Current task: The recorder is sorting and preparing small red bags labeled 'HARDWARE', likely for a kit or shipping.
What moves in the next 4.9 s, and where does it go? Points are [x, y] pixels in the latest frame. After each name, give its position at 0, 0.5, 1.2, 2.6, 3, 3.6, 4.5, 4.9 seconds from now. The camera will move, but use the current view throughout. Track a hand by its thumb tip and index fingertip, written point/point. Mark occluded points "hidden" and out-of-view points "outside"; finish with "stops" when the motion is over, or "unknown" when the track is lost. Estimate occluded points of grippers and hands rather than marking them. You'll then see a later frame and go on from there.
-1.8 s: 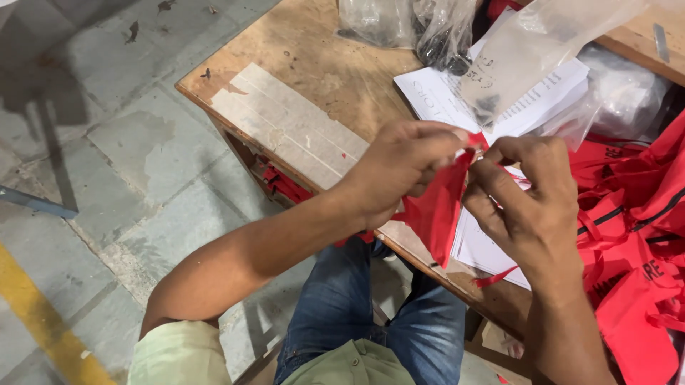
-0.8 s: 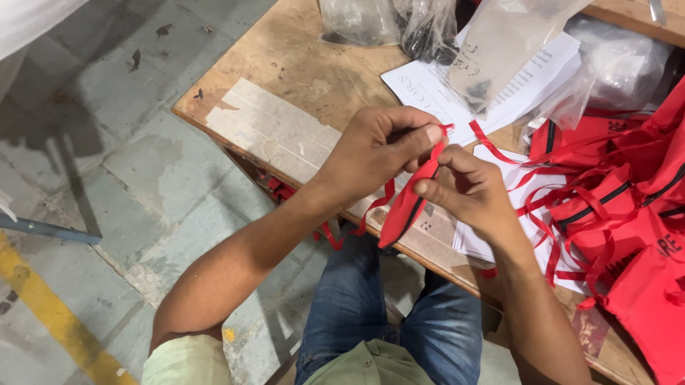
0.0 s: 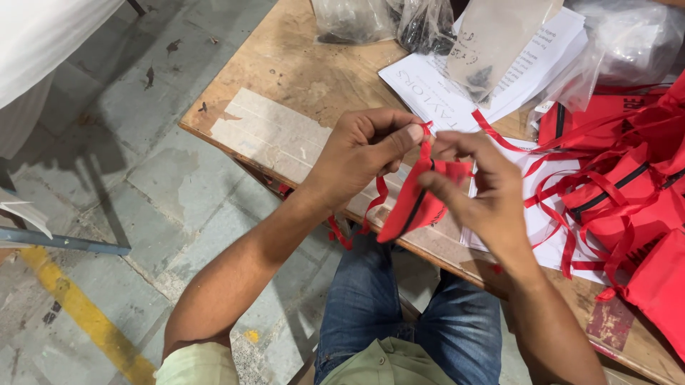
red zippered hardware pouch: [421, 200] [431, 198] [419, 196] [426, 202] [420, 198] [422, 199] [429, 199] [436, 202]
red ribbon: [380, 195] [371, 204] [333, 200] [354, 229] [376, 199] [385, 212] [387, 211] [391, 209]
left hand: [415, 131]/[424, 132] [421, 144]/[423, 149] [385, 133]/[383, 148] [412, 159]/[421, 135] [412, 145]/[412, 150] [425, 150]/[431, 158] [426, 159]/[437, 164] [426, 156]/[440, 162]
right hand: [420, 181]/[436, 141] [431, 140]/[427, 129] [428, 135]/[425, 134] [429, 132]/[418, 138] [419, 183]/[422, 135] [447, 160]/[449, 149] [453, 158]/[458, 154] [462, 154]/[454, 140]

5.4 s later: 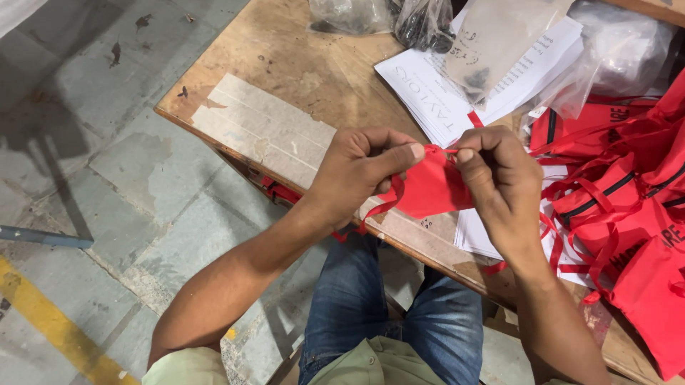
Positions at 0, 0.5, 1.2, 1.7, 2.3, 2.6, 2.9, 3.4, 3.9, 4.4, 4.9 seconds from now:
red zippered hardware pouch: [433, 186] [420, 194] [368, 100] stops
red ribbon: [387, 203] [381, 209] [354, 188] [362, 200] [377, 186] [372, 181] [368, 180] [366, 179] [361, 184] [369, 189] [342, 201]
flat metal blade: hidden hidden [405, 176] [396, 226] [385, 265] [386, 260] [389, 256] [392, 255] [411, 263] [415, 260] [447, 242]
left hand: [418, 151]/[423, 154] [424, 148]/[438, 158] [356, 261]/[364, 255] [377, 291]/[377, 284] [379, 272]/[377, 258] [366, 252]/[390, 224] [380, 242]/[387, 234] [381, 237]/[386, 233] [391, 240]/[388, 228] [396, 254]/[398, 249] [375, 300]/[379, 231]
right hand: [466, 152]/[465, 150] [424, 182]/[428, 147] [401, 194]/[406, 167] [412, 258]/[411, 236] [411, 264]/[395, 262] [415, 265]/[398, 260] [419, 260]/[402, 258] [420, 261]/[407, 261] [425, 268]/[407, 266] [425, 261]/[413, 262] [471, 264]/[458, 249]

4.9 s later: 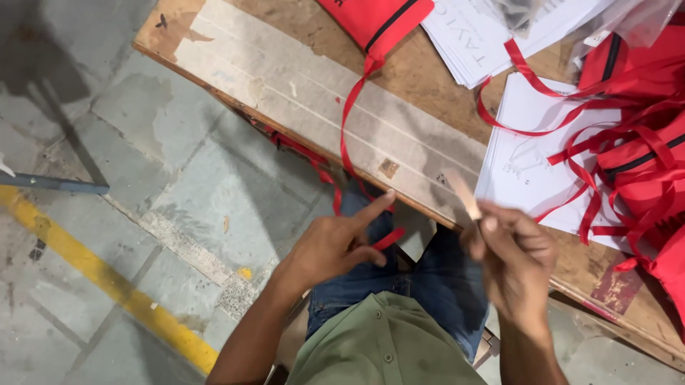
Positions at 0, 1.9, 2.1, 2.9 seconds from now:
flat metal blade: [466, 199] [402, 126] stops
left hand: [381, 259]/[386, 186] [375, 229]/[378, 217] [383, 215]/[387, 204] [318, 236]/[308, 206]

